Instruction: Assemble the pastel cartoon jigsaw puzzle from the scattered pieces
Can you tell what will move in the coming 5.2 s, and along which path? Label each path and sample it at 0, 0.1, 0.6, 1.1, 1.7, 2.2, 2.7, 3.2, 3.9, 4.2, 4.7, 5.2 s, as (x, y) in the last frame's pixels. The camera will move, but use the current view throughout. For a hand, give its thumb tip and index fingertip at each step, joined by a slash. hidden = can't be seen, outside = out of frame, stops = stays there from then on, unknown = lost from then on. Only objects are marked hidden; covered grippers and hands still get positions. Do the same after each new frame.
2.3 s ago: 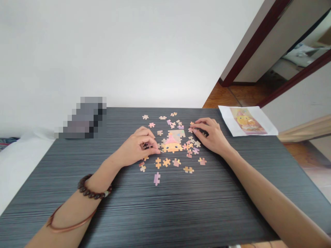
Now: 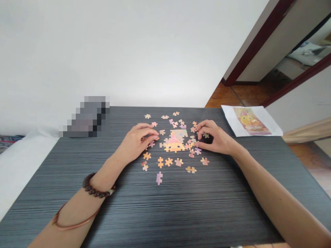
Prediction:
pale green puzzle piece: (197, 143) (196, 142) (195, 139) (196, 139) (195, 139) (193, 135) (175, 129) (171, 132) (171, 132) (173, 133) (183, 126) (190, 123)
left hand: (157, 135)/(158, 136) (157, 135)/(158, 136) (158, 137)/(160, 138) (160, 144)/(166, 141) (161, 144)/(167, 139) (165, 144)/(172, 141) (168, 146)/(173, 142) (168, 148)/(174, 143) (169, 148)/(175, 143) (169, 148)/(174, 143) (164, 141)/(168, 140) (156, 136)/(160, 135)
right hand: (195, 143)/(200, 140) (195, 142)/(200, 140) (197, 142)/(196, 139) (201, 135)/(195, 137) (195, 141)/(194, 137) (196, 134)/(194, 134) (176, 127)/(173, 128) (172, 129)/(169, 132) (172, 129)/(170, 132) (173, 129)/(173, 133) (184, 122)/(184, 125) (192, 121)/(191, 121)

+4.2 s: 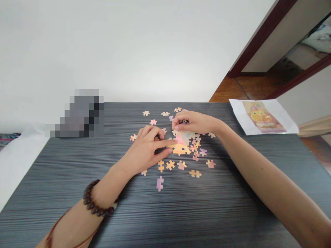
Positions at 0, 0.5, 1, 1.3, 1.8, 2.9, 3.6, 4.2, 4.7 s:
pale green puzzle piece: (175, 132) (186, 124) (194, 120) (193, 121) hidden hidden hidden hidden hidden
left hand: (171, 149)/(177, 143) (165, 142)/(169, 140) (156, 136)/(161, 134) (154, 135)/(159, 133) (155, 136)/(162, 133) (151, 134)/(159, 130) (162, 146)/(172, 142) (160, 142)/(167, 140) (160, 142)/(167, 140)
right hand: (175, 128)/(175, 132) (188, 120)/(187, 123) (197, 118)/(195, 118) (196, 119)/(195, 121) (194, 126)/(193, 127) (197, 123)/(187, 120) (194, 121)/(189, 119) (192, 123)/(190, 122) (195, 122)/(194, 122)

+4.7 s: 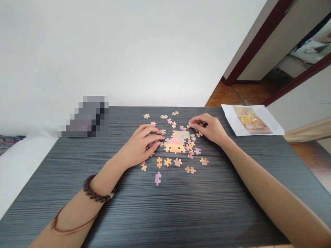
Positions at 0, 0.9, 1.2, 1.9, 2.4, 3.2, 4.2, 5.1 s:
pale beige edge puzzle piece: (164, 116) (164, 116) (164, 116) (164, 116) (164, 116) (166, 116) (172, 123) (172, 131)
left hand: (158, 141)/(165, 140) (147, 132)/(152, 129) (142, 129)/(146, 127) (152, 136)/(156, 127) (153, 135)/(157, 127) (164, 118)/(167, 118) (170, 125)/(170, 126) (166, 131)/(166, 134)
right hand: (190, 124)/(189, 124) (193, 122)/(186, 120) (194, 119)/(189, 121) (192, 122)/(189, 126) (191, 123)/(189, 126) (191, 123)/(189, 125) (181, 128)/(178, 126) (180, 130)/(177, 132)

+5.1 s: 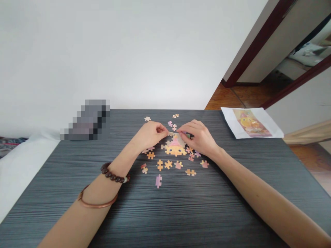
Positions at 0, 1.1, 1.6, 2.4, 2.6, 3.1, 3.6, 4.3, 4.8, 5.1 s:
right hand: (181, 133)/(177, 134) (180, 139)/(176, 139) (180, 140)/(177, 140) (180, 140)/(172, 139) (179, 140)/(173, 139) (179, 140)/(174, 140) (179, 140)/(173, 139) (179, 140)/(173, 139) (179, 140)/(174, 140) (184, 133)/(179, 135)

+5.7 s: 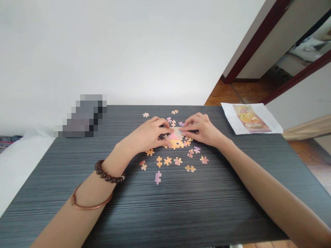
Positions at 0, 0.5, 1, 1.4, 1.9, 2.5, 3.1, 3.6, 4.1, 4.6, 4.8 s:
lilac puzzle piece: (169, 120) (169, 120) (169, 120) (169, 120) (169, 120) hidden hidden hidden (170, 120) (155, 119) hidden
light pink puzzle piece: (173, 123) (173, 123) (173, 123) (173, 123) (173, 123) (173, 123) (173, 123) (173, 123) (174, 120) (162, 120) (155, 123)
left hand: (170, 143)/(174, 133) (172, 140)/(173, 134) (170, 141)/(172, 132) (171, 139)/(172, 132) (172, 137)/(173, 131) (174, 136)/(175, 126) (173, 141)/(173, 125) (172, 137)/(170, 119) (171, 133)/(173, 124) (161, 133)/(162, 124) (155, 135)/(156, 128)
right hand: (183, 133)/(180, 132) (186, 130)/(184, 132) (189, 130)/(182, 130) (190, 129)/(182, 129) (201, 120)/(193, 119) (199, 119)/(193, 118) (195, 125)/(195, 124) (195, 123)/(193, 123) (192, 126)/(183, 124) (191, 129)/(183, 121) (190, 128)/(182, 124)

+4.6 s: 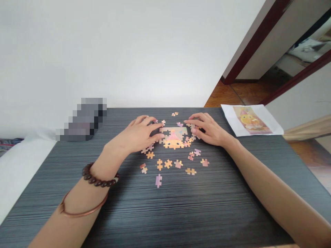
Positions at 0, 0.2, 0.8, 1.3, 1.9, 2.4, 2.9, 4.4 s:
partly assembled puzzle section: (175, 138) (175, 138) (175, 138) (177, 138) (176, 133) (174, 132) (173, 128) (172, 128)
light pink puzzle piece: (163, 123) (157, 126) hidden hidden hidden hidden hidden hidden
yellow-pink puzzle piece: (175, 114) (175, 114) (174, 114) (188, 123) hidden hidden hidden hidden
purple puzzle piece: (180, 124) (181, 124) (184, 125) (186, 125) hidden hidden hidden (191, 127)
left hand: (162, 135)/(163, 126) (156, 137)/(156, 130) (165, 145)/(169, 132) (172, 144)/(175, 133) (173, 140)/(174, 129) (166, 137)/(167, 127) (164, 135)/(166, 122) (157, 134)/(155, 127)
right hand: (192, 131)/(183, 123) (191, 131)/(182, 126) (181, 121)/(175, 114) (193, 126)/(187, 123) (191, 128)/(189, 130) (183, 137)/(181, 131) (180, 129)/(180, 129) (202, 106)/(200, 123)

